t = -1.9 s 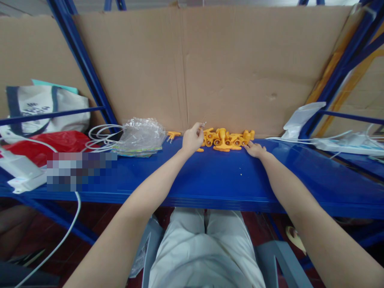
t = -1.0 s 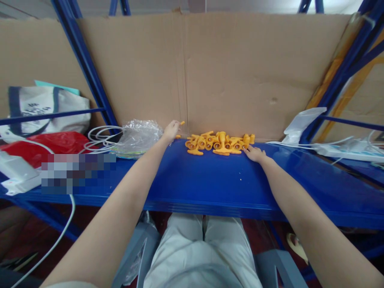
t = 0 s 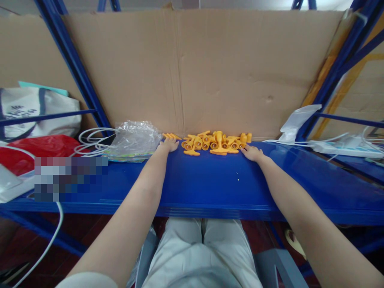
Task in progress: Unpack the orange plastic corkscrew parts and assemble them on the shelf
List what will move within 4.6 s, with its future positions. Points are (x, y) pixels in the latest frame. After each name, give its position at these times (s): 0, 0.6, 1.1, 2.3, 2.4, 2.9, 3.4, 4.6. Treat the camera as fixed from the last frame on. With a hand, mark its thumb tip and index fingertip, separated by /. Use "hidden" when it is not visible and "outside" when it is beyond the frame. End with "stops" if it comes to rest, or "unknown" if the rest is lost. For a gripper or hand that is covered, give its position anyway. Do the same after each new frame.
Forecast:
orange corkscrew T-handle with screw: hidden hidden hidden (186, 127) (193, 129) (214, 152) (211, 155) (201, 143)
orange corkscrew sleeve: (185, 145) (185, 145) (185, 145) (180, 127) (187, 128) (222, 153) (219, 153) (214, 144)
left hand: (178, 141)/(175, 138) (177, 141)/(177, 139) (184, 139)/(182, 143) (183, 127)/(184, 129) (190, 129)/(191, 130) (218, 154)/(219, 155) (214, 162)/(215, 162) (203, 146)/(205, 147)
right hand: (240, 147)/(240, 146) (240, 147)/(240, 146) (238, 153)/(238, 151) (232, 150)/(235, 151) (232, 143)/(233, 144) (222, 156)/(218, 156) (216, 159)/(214, 154) (217, 140)/(217, 145)

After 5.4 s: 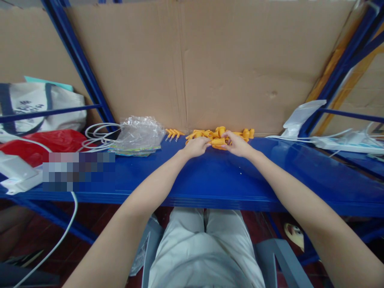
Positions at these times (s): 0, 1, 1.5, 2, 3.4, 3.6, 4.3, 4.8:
orange corkscrew T-handle with screw: (203, 141) (201, 135) (196, 130) (197, 131) hidden hidden hidden (182, 134)
orange corkscrew sleeve: (218, 142) (256, 122) (255, 139) (252, 135) stops
orange corkscrew T-handle with screw: hidden hidden hidden hidden (193, 134) (193, 134) (197, 128) (202, 122)
orange corkscrew sleeve: hidden hidden hidden hidden (184, 143) (184, 143) (199, 140) (215, 137)
left hand: (208, 144)/(209, 146) (211, 138)/(206, 140) (199, 133)/(201, 133) (201, 135)/(204, 135) unknown
right hand: (220, 143)/(218, 138) (253, 126)/(255, 123) (251, 143)/(253, 144) (247, 143)/(248, 141) (246, 142)/(246, 140) (246, 142)/(247, 141) (251, 137)/(250, 138) (211, 137)/(211, 137)

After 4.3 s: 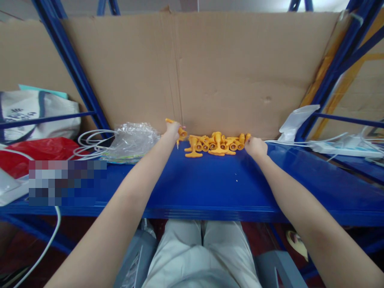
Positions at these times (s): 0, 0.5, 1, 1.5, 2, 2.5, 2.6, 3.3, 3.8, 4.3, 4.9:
orange corkscrew T-handle with screw: (194, 134) (197, 128) (198, 145) (198, 146) (204, 145) (202, 150) (202, 149) (203, 148) (204, 138) (205, 134) (203, 141)
orange corkscrew sleeve: (195, 146) (211, 143) (209, 150) (210, 150) (214, 150) (212, 152) (211, 152) (213, 147) stops
right hand: (247, 142)/(247, 144) (206, 143)/(207, 144) (209, 152)/(208, 151) (209, 153)/(210, 152) (215, 154)/(217, 156) (211, 154)/(214, 151) (210, 154)/(212, 151) (216, 145)/(214, 145) (210, 151)/(212, 152) (212, 147)/(214, 144) (215, 147)/(215, 145)

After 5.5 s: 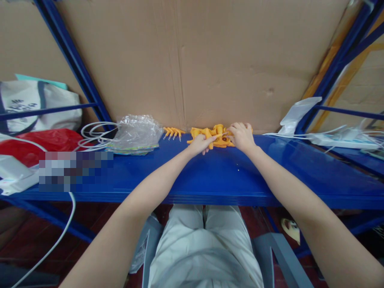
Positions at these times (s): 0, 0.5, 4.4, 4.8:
orange corkscrew T-handle with screw: (203, 141) (199, 130) (182, 128) (183, 132)
orange corkscrew sleeve: (232, 132) (246, 140) hidden (245, 135)
left hand: (216, 137)/(211, 148) (206, 132)/(207, 138) (188, 134)/(186, 131) (188, 134)/(187, 134)
right hand: (228, 134)/(226, 132) (244, 141)/(246, 140) unknown

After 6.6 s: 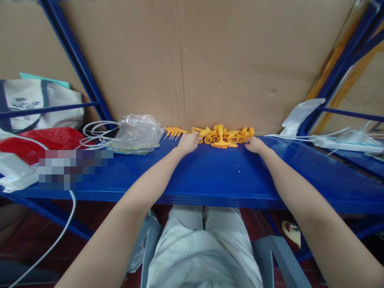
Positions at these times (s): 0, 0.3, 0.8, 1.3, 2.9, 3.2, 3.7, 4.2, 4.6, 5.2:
orange corkscrew T-handle with screw: (191, 137) (189, 129) (194, 128) (200, 138) (195, 131) (192, 130) (188, 128) (182, 124) (187, 130) (188, 130)
orange corkscrew sleeve: (198, 138) (206, 133) (213, 135) (216, 136) (252, 137) stops
left hand: (199, 137)/(197, 138) (197, 136)/(201, 136) (201, 135)/(206, 135) (205, 139)/(205, 141) (200, 137)/(202, 135) (194, 134)/(197, 133) (185, 128)/(187, 126) (186, 129)/(186, 128) (184, 139)/(185, 132) (188, 139)/(188, 138)
right hand: (246, 144)/(243, 143) (228, 130)/(226, 134) (215, 133)/(220, 138) (219, 141)/(217, 134) (249, 143)/(249, 143) (249, 145)/(247, 144) (246, 145)/(244, 145) (239, 147)/(238, 145) stops

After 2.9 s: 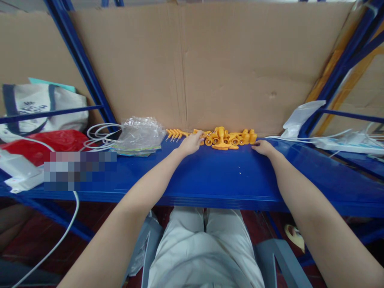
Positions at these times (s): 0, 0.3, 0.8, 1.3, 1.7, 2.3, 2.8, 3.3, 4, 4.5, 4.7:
orange corkscrew T-handle with screw: (196, 133) (193, 132) (189, 130) (184, 126) (188, 132) stops
assembled orange plastic corkscrew: (237, 141) (237, 141) (237, 141) (237, 141) (237, 141) (237, 141) (237, 141) (238, 140) (237, 133) (226, 132) (223, 136)
left hand: (201, 139)/(203, 137) (195, 136)/(198, 135) (186, 130)/(188, 128) (187, 131)/(187, 130) (186, 141)/(187, 134) (189, 141)/(189, 140) (186, 137)/(186, 137) (186, 139)/(188, 138) (187, 139)/(189, 139) (198, 128)/(201, 119) (215, 138)/(221, 131)
right hand: (250, 145)/(250, 145) (250, 147)/(248, 146) (247, 147)/(245, 147) (240, 149)/(239, 147) (240, 148)/(239, 148) (240, 148)/(239, 147) (243, 144)/(241, 138) (241, 142)/(237, 139) (245, 135)/(239, 133) (232, 134)/(225, 134) (228, 136)/(221, 138)

